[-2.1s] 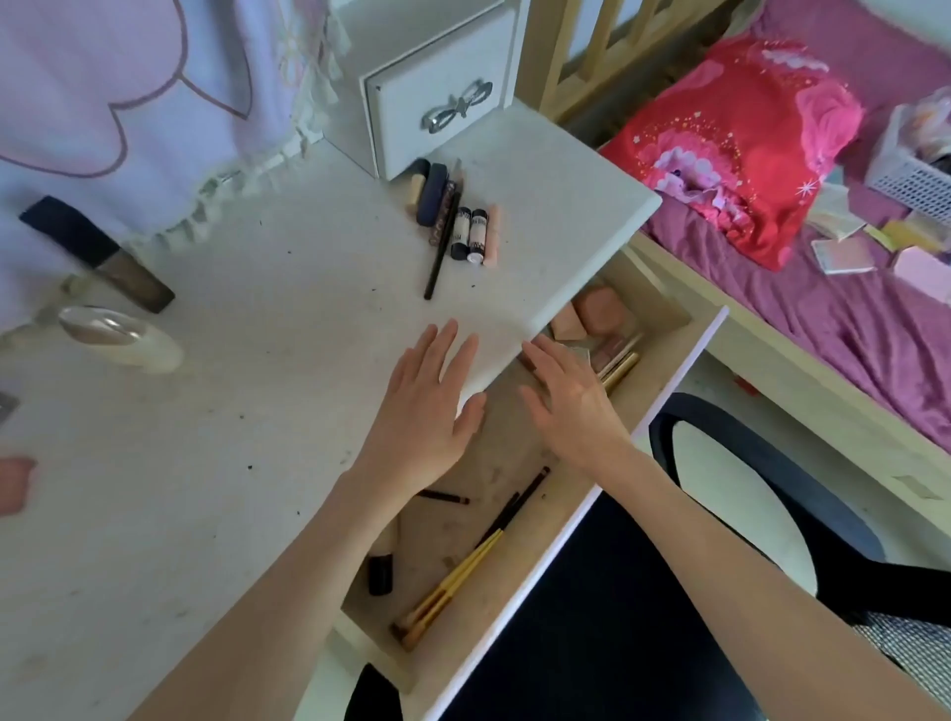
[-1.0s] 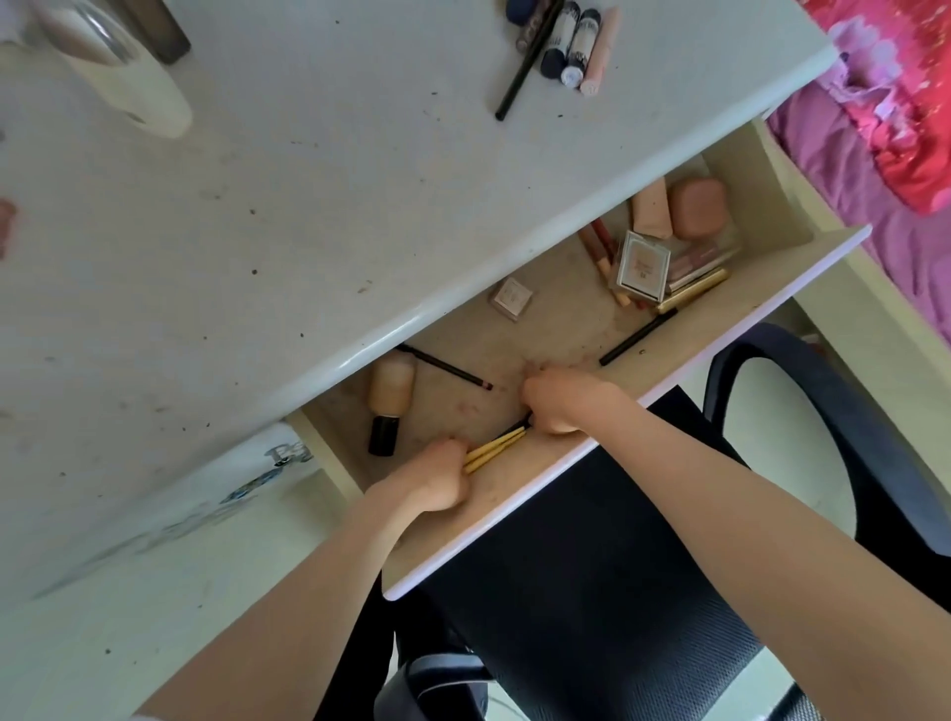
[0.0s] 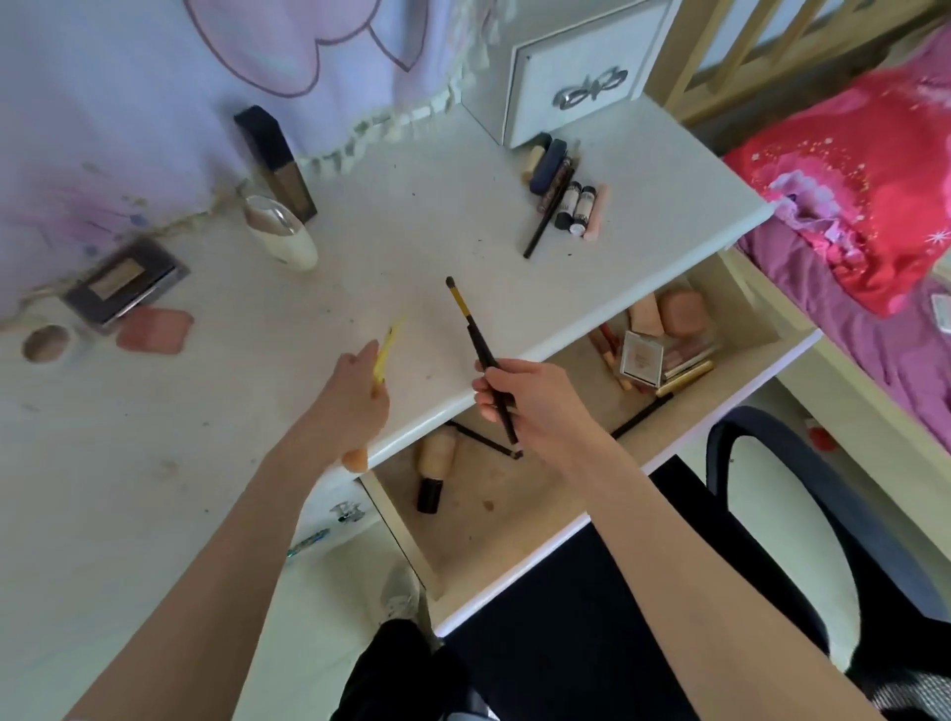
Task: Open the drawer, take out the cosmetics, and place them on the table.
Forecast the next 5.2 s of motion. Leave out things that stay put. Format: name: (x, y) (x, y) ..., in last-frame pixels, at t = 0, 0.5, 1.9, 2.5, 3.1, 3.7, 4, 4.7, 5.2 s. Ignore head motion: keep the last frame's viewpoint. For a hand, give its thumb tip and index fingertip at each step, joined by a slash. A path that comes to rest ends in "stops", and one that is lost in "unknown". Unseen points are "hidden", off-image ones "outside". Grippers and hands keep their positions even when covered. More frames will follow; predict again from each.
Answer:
pair of yellow makeup brushes: (377, 379) (345, 328) (328, 349) stops
thick black makeup pencil: (493, 384) (342, 361) stops
thin black brush with gold ferrule: (475, 334) (411, 322) (398, 350) stops
beige foundation bottle with round black cap: (434, 467) (434, 467) (447, 454) (460, 487) (394, 305) (352, 242) (349, 227) (342, 214) (337, 204)
black eyeliner pencil with pink band: (484, 440) hidden (466, 435) (533, 446) (511, 276) (511, 239) (519, 234) (523, 247) (521, 253)
left hand: (382, 374)/(389, 353) (338, 346)/(334, 305) (454, 469)/(429, 421) (470, 517)/(460, 465) (401, 320)/(386, 286) (342, 222)/(349, 214) (337, 208)/(345, 190) (329, 195)/(337, 163) (423, 241)/(430, 194)
right hand: (485, 380)/(473, 375) (428, 355)/(416, 367) (508, 450)/(500, 431) (566, 475)/(560, 481) (526, 304)/(525, 308) (512, 269)/(519, 279) (516, 264)/(522, 279) (507, 280)/(530, 286) (565, 352)/(575, 332)

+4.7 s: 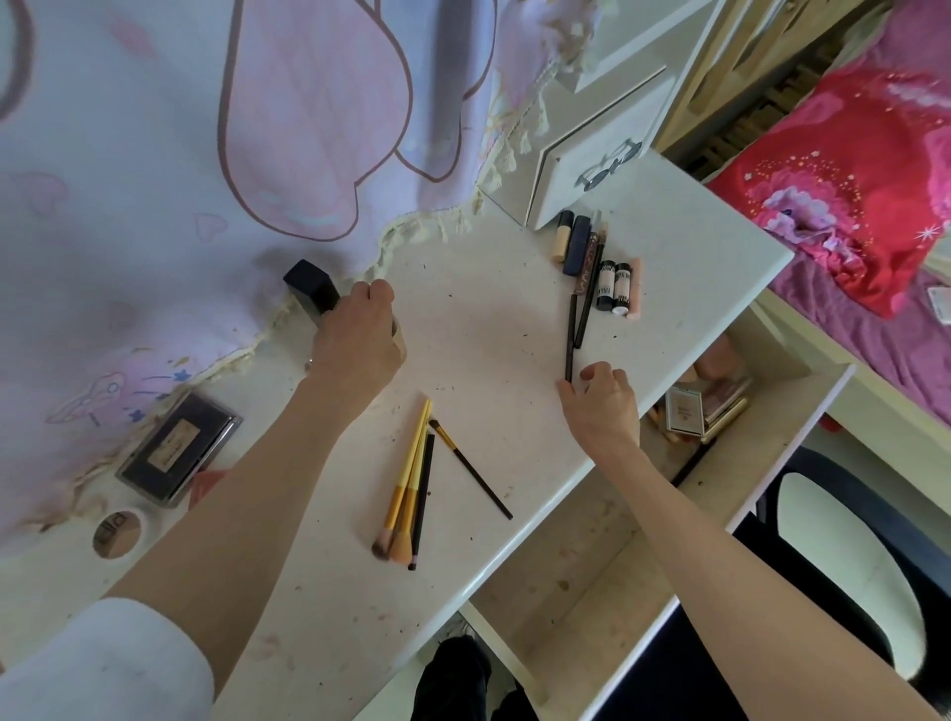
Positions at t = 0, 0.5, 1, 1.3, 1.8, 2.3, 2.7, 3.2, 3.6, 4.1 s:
small square beige eyeshadow: (592, 457) (592, 457) (592, 457) (603, 470) (620, 492) (598, 604) (250, 653) (132, 631) (91, 677) hidden
square silver-rimmed compact: (684, 410) (684, 410) (684, 410) (680, 410) (669, 433) (646, 506) (337, 577) (240, 577) stops
left hand: (384, 333)/(386, 297) (508, 392)/(509, 345) (653, 516)/(667, 471) (595, 490)/(609, 429) (626, 498)/(611, 468) (618, 606)/(593, 560) (283, 638)/(252, 612) (155, 630)/(126, 590) (219, 697)/(190, 624) (599, 623)/(600, 565)
right hand: (563, 377)/(583, 376) (642, 455)/(643, 428) (712, 464)/(707, 434) (677, 432)/(687, 386) (672, 458)/(682, 416) (625, 537)/(648, 468) (330, 620)/(342, 538) (253, 618)/(243, 556) (325, 636)/(326, 559) (658, 570)/(668, 517)

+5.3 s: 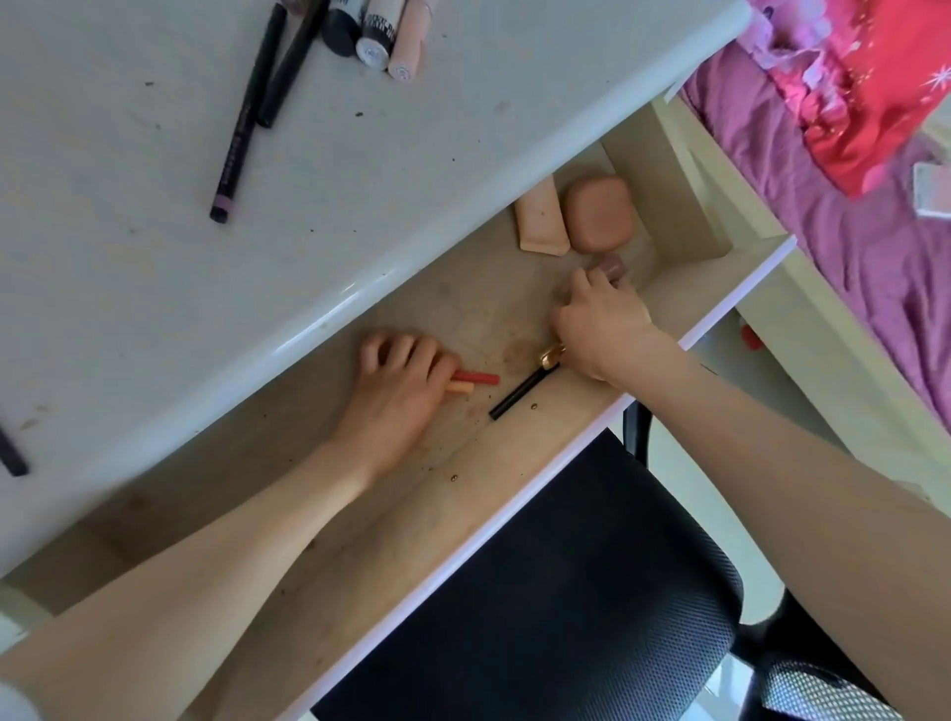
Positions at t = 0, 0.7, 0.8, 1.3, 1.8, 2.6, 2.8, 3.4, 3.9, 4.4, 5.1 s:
red and peach lip pencils: (461, 381) (426, 410) (425, 422) (414, 411) (388, 466) (215, 84) (231, 28) outside outside outside outside
slim black cosmetic pencil: (523, 389) (513, 401) (512, 400) (505, 407) (463, 370) (339, 130) (311, 106) (269, 26) stops
gold mascara tube: (557, 354) (540, 379) (538, 378) (554, 368) (502, 360) (359, 209) (347, 171) (482, 96) (453, 10) stops
slim silver cosmetic pen: hidden (625, 324) (629, 325) (630, 351) (561, 316) (374, 219) (368, 211) (484, 146) (478, 102) (474, 32) (474, 32)
left hand: (438, 387)/(439, 367) (420, 418)/(406, 428) (418, 426)/(407, 437) (413, 413)/(412, 431) (410, 469)/(421, 446) (167, 64)/(127, 14) (195, 7)/outside (270, 99)/outside (305, 39)/outside (258, 50)/outside (271, 140)/(218, 4)
right hand: (565, 334)/(564, 312) (553, 362)/(546, 351) (550, 365)/(544, 349) (526, 382)/(531, 357) (491, 384)/(507, 395) (320, 140)/(313, 140) (303, 106)/(299, 113) (469, 56)/(480, 55) outside (519, 14)/(520, 60) (462, 98)/(500, 50)

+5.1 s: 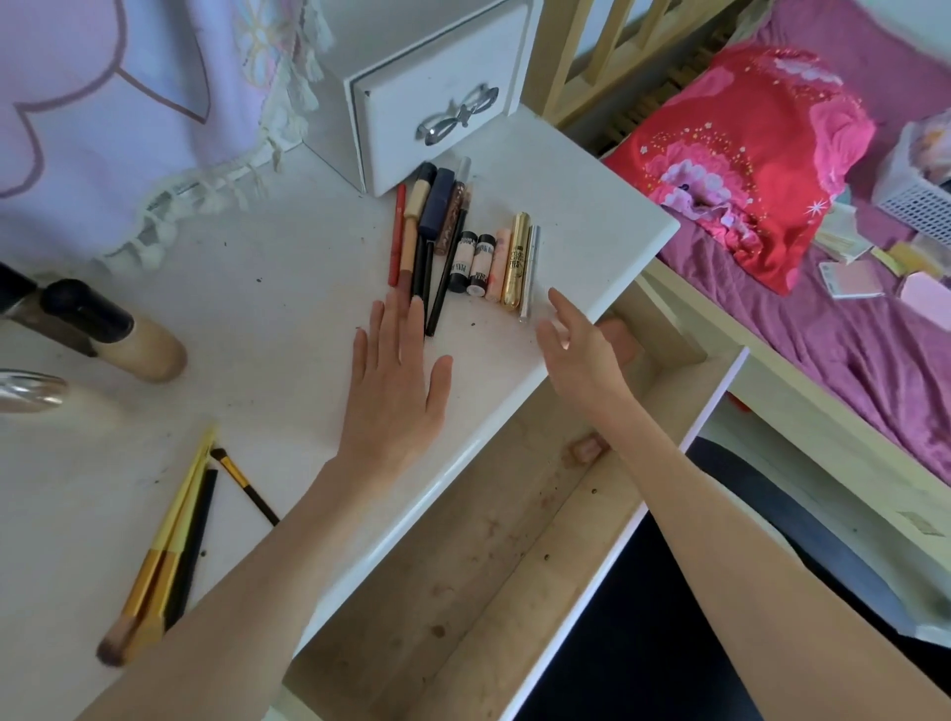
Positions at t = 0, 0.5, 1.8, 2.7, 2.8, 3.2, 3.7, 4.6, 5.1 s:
pink lip gloss tube: (590, 447) (590, 447) (592, 443) (473, 350) stops
rounded coral-pink compact: (618, 342) (618, 342) (629, 376) (547, 444) (525, 464) (223, 601) outside outside outside
left hand: (440, 353)/(410, 291) (569, 499)/(579, 452) (598, 454)/(596, 439) (490, 396)/(477, 360) (507, 449)/(485, 405) (166, 639)/(141, 585) outside outside (431, 603)/(430, 528)
right hand: (538, 315)/(549, 281) (642, 433)/(638, 399) (629, 366)/(649, 351) (577, 451)/(567, 427) (552, 470)/(539, 439) (307, 572)/(300, 549) outside outside (548, 540)/(561, 476)

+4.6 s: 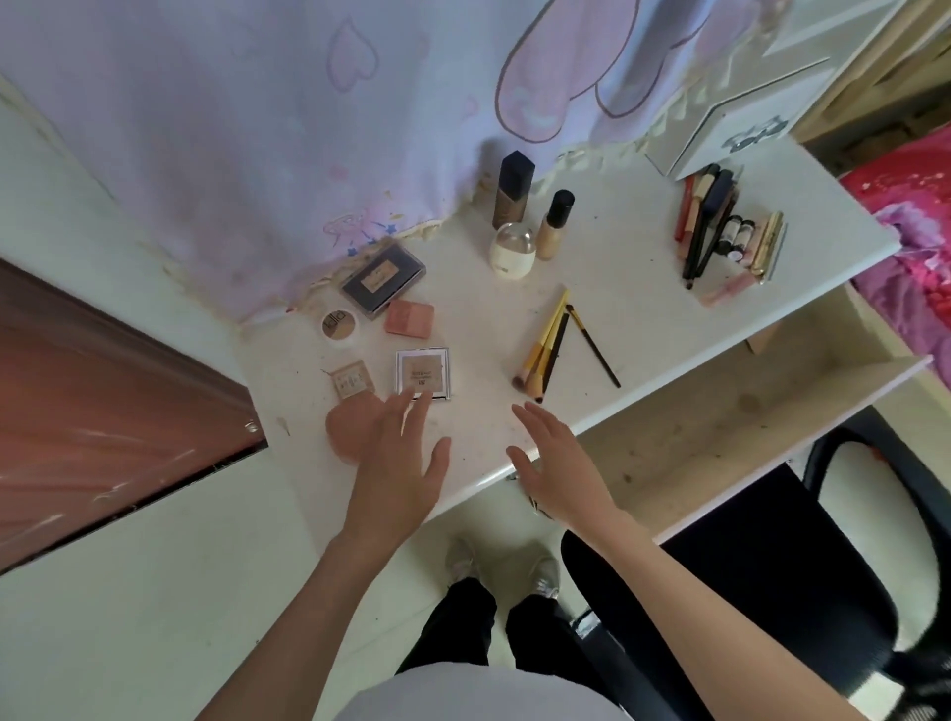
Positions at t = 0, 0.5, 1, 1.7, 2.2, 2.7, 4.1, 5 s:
peach cream tube: (764, 337) (764, 337) (775, 318) (751, 336) (798, 353) (635, 292) (576, 236) (576, 236)
left hand: (442, 436)/(426, 389) (690, 416)/(694, 380) (719, 353)/(715, 321) (721, 352)/(718, 318) (722, 355)/(721, 334) (518, 333)/(514, 299) (503, 328)/(492, 294) (687, 519)/(705, 484)
right hand: (507, 443)/(511, 400) (757, 417)/(771, 386) (757, 364)/(769, 327) (741, 357)/(758, 352) (772, 365)/(789, 365) (626, 318)/(655, 285) (623, 349)/(626, 319) (767, 477)/(764, 455)

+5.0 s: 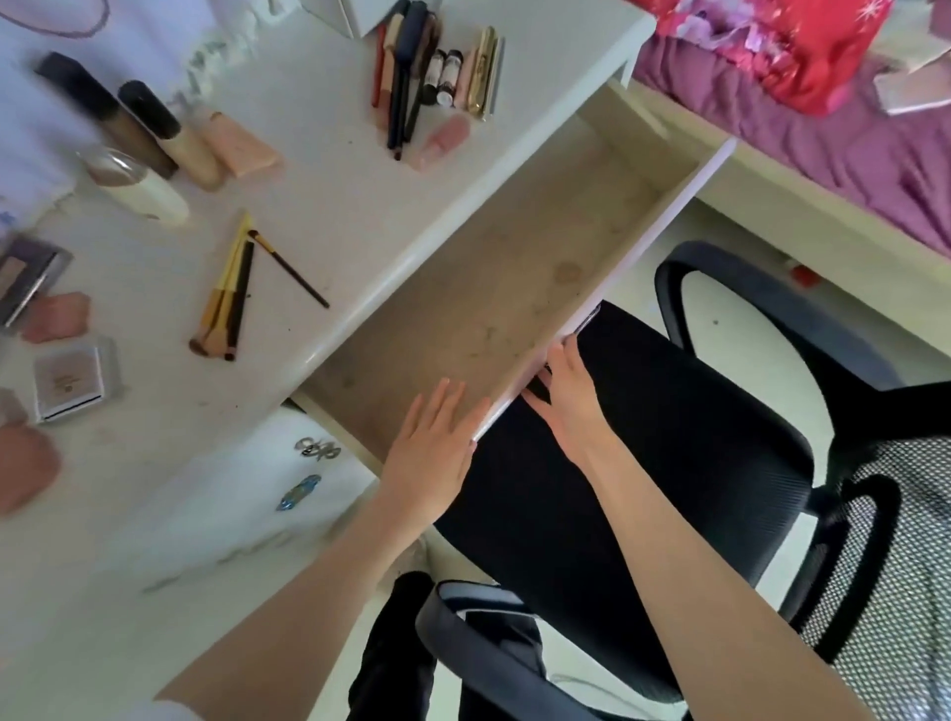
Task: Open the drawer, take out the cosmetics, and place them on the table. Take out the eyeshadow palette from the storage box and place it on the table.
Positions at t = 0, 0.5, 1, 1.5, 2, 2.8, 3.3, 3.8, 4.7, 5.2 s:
wooden drawer with lilac front: (505, 290) (503, 283) (501, 240) (484, 220) (405, 226) hidden hidden hidden hidden hidden
left hand: (473, 432)/(484, 383) (441, 441)/(455, 393) (393, 371)/(343, 280) (357, 341)/(341, 280) (170, 360)/(120, 301) unknown
right hand: (546, 348)/(554, 325) (528, 346)/(518, 335) (486, 280)/(490, 271) (452, 235)/(458, 240) (288, 263)/(291, 195) unknown

